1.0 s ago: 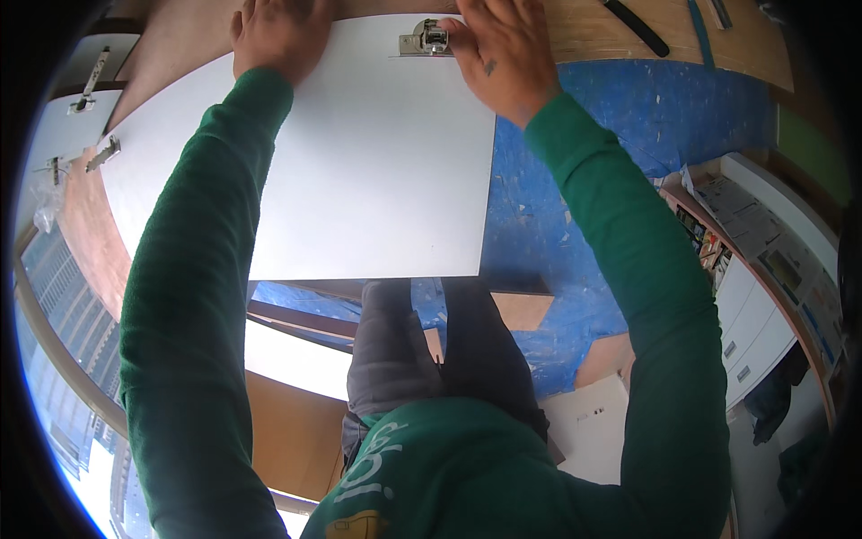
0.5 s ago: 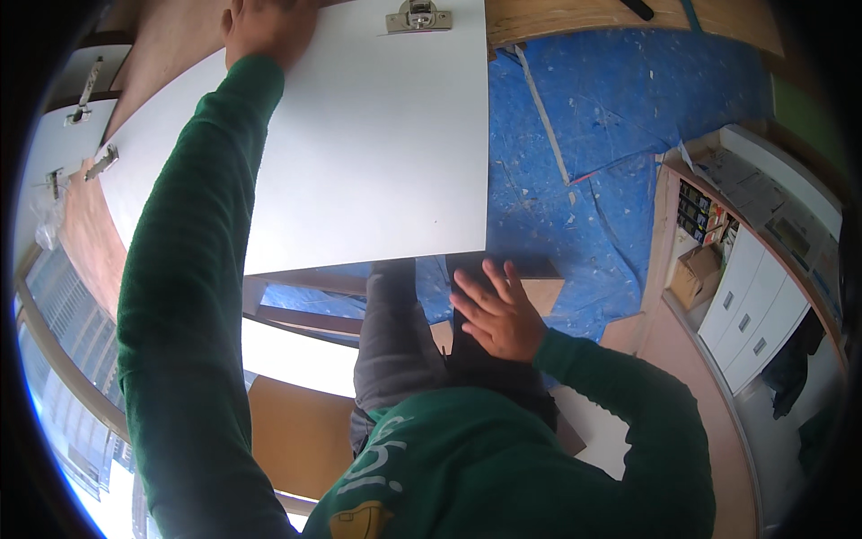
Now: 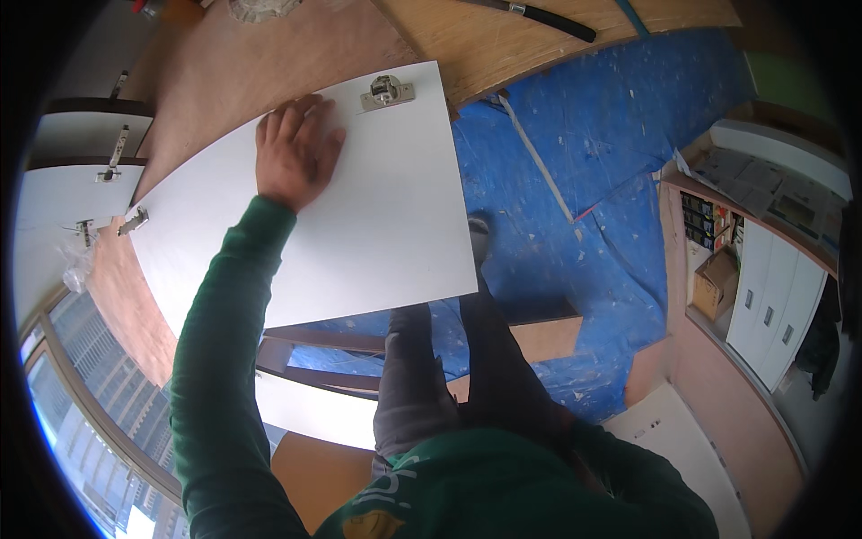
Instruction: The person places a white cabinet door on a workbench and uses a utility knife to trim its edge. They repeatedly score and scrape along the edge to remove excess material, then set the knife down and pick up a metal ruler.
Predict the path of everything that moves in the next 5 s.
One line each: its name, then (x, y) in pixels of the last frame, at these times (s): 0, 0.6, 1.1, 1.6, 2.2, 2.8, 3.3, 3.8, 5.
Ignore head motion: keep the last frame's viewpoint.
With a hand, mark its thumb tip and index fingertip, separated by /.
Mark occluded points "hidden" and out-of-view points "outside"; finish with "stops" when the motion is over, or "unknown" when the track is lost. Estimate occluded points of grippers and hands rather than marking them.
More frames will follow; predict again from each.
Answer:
left hand: (333, 134)/(326, 101) (360, 172)/(367, 159) (312, 74)/(279, 63) (321, 78)/(288, 65) (330, 79)/(296, 63) (316, 100)/(280, 80) (319, 101)/(281, 79) (317, 84)/(280, 63) (316, 86)/(281, 66)
right hand: (544, 398)/(535, 398) (539, 358)/(542, 362) (548, 283)/(543, 310) (528, 183)/(538, 187) (524, 30)/(530, 34) outside outside outside outside

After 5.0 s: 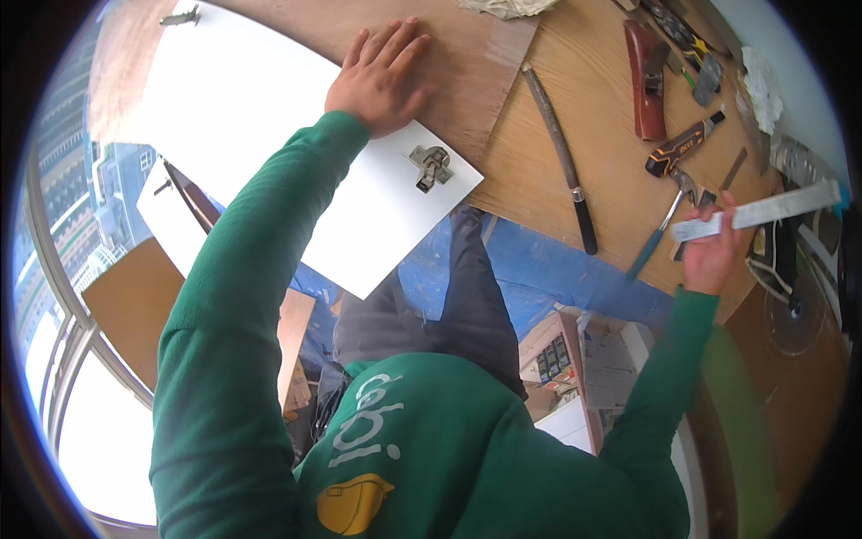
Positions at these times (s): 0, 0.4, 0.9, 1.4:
flat metal ruler: (758, 212) (559, 293) (481, 296) (457, 233)
left hand: (423, 82)/(424, 34) (433, 77)/(436, 28) (427, 62)/(428, 14) (436, 58)/(443, 13)
right hand: (727, 210)/(719, 191) (559, 273)/(553, 245) (471, 275)/(464, 260) (446, 222)/(447, 216)

